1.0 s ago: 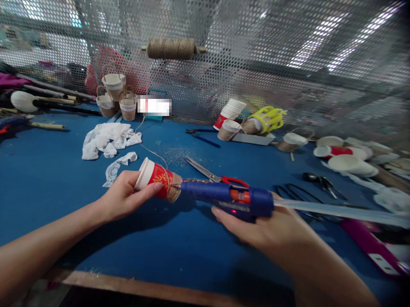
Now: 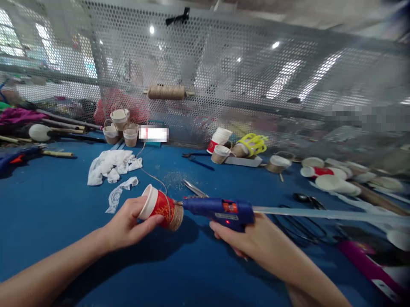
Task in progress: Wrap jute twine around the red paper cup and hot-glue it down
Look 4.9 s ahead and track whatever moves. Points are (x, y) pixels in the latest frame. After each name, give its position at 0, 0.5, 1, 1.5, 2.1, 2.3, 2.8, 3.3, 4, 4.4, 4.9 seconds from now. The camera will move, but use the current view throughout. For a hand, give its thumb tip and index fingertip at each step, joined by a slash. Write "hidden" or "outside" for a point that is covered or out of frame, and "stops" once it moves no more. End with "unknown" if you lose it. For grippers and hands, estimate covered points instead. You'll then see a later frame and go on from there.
blue hot glue gun: (223, 211) (219, 213) (222, 217) (217, 226) (222, 219) (224, 214) (229, 211) (230, 213) (230, 206) (214, 172) (201, 180)
left hand: (159, 216)/(160, 223) (161, 212)/(164, 217) (159, 210)/(161, 216) (159, 203)/(160, 210) (159, 211)/(163, 215) (158, 213)/(161, 219) (156, 220)/(158, 227) (158, 219)/(158, 228) (154, 213)/(157, 219) (158, 203)/(158, 208) (164, 225)/(165, 225)
right hand: (209, 223)/(222, 240) (210, 223)/(225, 242) (209, 229)/(219, 241) (206, 235)/(222, 246) (207, 227)/(222, 240) (210, 224)/(219, 237) (212, 224)/(226, 240) (211, 224)/(223, 239) (214, 223)/(219, 233) (211, 175)/(212, 184) (192, 177)/(193, 189)

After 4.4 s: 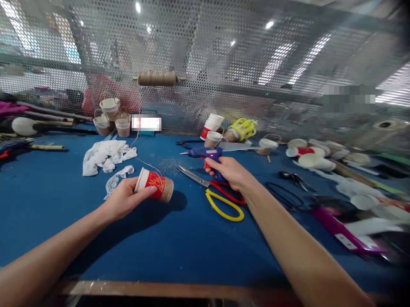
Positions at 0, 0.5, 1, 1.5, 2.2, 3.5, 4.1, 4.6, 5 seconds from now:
red paper cup partly wrapped in twine: (155, 186) (161, 193) (168, 206) (164, 204) (163, 206) (161, 205) (151, 182) stops
blue hot glue gun: (207, 156) (195, 164) (198, 167) stops
jute twine strand: (146, 164) (146, 164) (161, 172) (177, 156) (173, 157) (163, 171) (147, 157) stops
left hand: (155, 187)/(155, 192) (162, 206)/(163, 206) (165, 224)/(167, 226) (165, 208)/(166, 209) (164, 213)/(163, 213) (161, 213)/(154, 220) (154, 179)/(155, 178) (158, 192)/(159, 187) (159, 189)/(162, 185)
right hand: (204, 159)/(206, 168) (186, 162)/(188, 173) (167, 183)/(169, 182) (185, 168)/(189, 170) (181, 170)/(184, 172) (167, 184)/(171, 186) (166, 183)/(171, 184) (166, 184)/(176, 188) (168, 186)/(176, 189)

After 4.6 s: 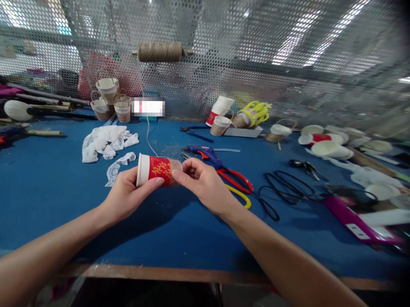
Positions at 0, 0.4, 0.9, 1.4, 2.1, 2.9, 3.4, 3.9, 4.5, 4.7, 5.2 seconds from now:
red paper cup partly wrapped in twine: (160, 171) (157, 171) (162, 184) (161, 185) (154, 177) (153, 173) (153, 173) (154, 173) (155, 175) stops
blue hot glue gun: (206, 153) (206, 153) (206, 153) (206, 153) (225, 145) (205, 187) (205, 192) (207, 191) (211, 186) (211, 184) (212, 182)
jute twine strand: (149, 142) (149, 142) (154, 156) (149, 145) stops
left hand: (162, 180)/(163, 175) (163, 176)/(166, 172) (168, 192)/(165, 201) (165, 181)/(161, 196) (158, 169)/(156, 183) (156, 164)/(159, 175) (154, 162)/(157, 174) (156, 163)/(160, 176) (157, 172)/(154, 188) (157, 175)/(154, 189) (157, 179)/(145, 196)
right hand: (171, 172)/(182, 176) (173, 174)/(181, 177) (175, 171)/(163, 174) (209, 148)/(206, 149) (211, 159)/(217, 167) (194, 193)/(202, 198) (199, 196)/(209, 204) (199, 194)/(207, 202) (199, 190)/(203, 193) (200, 190)/(203, 192) (202, 185)/(207, 193)

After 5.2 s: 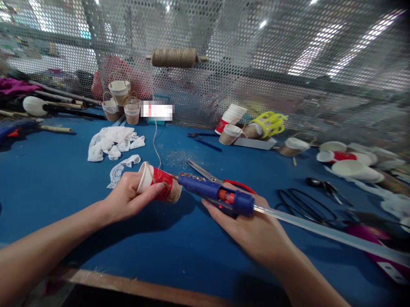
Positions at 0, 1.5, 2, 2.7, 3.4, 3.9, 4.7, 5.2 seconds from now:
red paper cup partly wrapped in twine: (160, 182) (160, 183) (159, 180) (159, 180) (158, 188) (163, 191) (167, 203) (169, 205)
blue hot glue gun: (219, 195) (222, 195) (225, 193) (220, 155) (221, 164) stops
jute twine strand: (156, 148) (156, 148) (156, 148) (156, 148) (156, 155) (161, 167) (176, 164) (174, 165)
left hand: (160, 186)/(146, 202) (160, 184)/(149, 201) (159, 181)/(150, 197) (161, 179)/(146, 194) (168, 200)/(169, 209) (169, 199)/(162, 210) (173, 193)/(158, 211) (174, 200)/(165, 217)
right hand: (208, 197)/(212, 206) (210, 196)/(208, 203) (209, 197)/(211, 204) (216, 152)/(221, 162) (160, 191)/(165, 186) (174, 189)/(177, 191) (191, 185)/(188, 183) (188, 184)/(184, 181)

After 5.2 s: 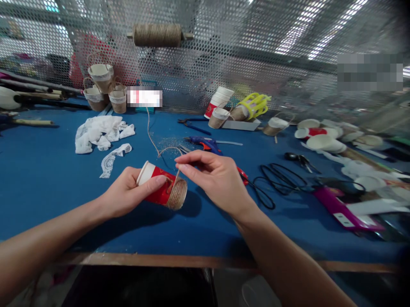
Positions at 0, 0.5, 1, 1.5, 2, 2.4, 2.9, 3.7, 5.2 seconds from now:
red paper cup partly wrapped in twine: (163, 186) (162, 188) (160, 187) (158, 182) (156, 171) (158, 173) (154, 172) (161, 183) (152, 170)
blue hot glue gun: (208, 143) (208, 143) (208, 143) (208, 143) (208, 143) (208, 143) (208, 143) (208, 143) (211, 172)
jute twine strand: (165, 149) (163, 154) (162, 154) (158, 155) (147, 137) stops
left hand: (167, 181)/(159, 197) (165, 184)/(152, 203) (161, 188)/(143, 207) (157, 184)/(142, 203) (158, 167)/(159, 181) (159, 175)/(159, 187) (159, 163)/(162, 169) (167, 178)/(155, 193) (154, 159)/(154, 170)
right hand: (179, 166)/(175, 163) (178, 171)/(173, 170) (187, 166)/(170, 173) (186, 168)/(165, 162) (169, 171)/(178, 177) (169, 172)/(182, 178) (169, 178)/(181, 181) (177, 168)/(160, 169) (197, 182)/(199, 184)

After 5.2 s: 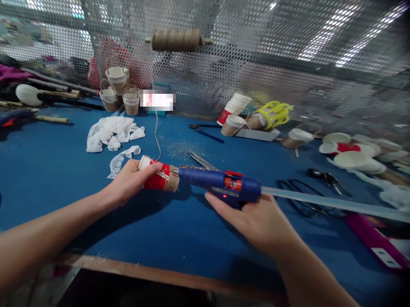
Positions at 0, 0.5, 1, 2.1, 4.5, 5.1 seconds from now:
blue hot glue gun: (224, 185) (219, 190) (219, 194) (218, 201) (238, 194) (230, 199)
left hand: (163, 164)/(162, 175) (163, 165)/(165, 174) (164, 166)/(165, 176) (164, 167)/(166, 176) (163, 179)/(147, 198) (163, 172)/(156, 187)
right hand: (207, 193)/(209, 195) (209, 204)/(205, 200) (215, 198)/(208, 203) (214, 203)/(210, 208) (238, 203)/(213, 204) (221, 198)/(215, 209)

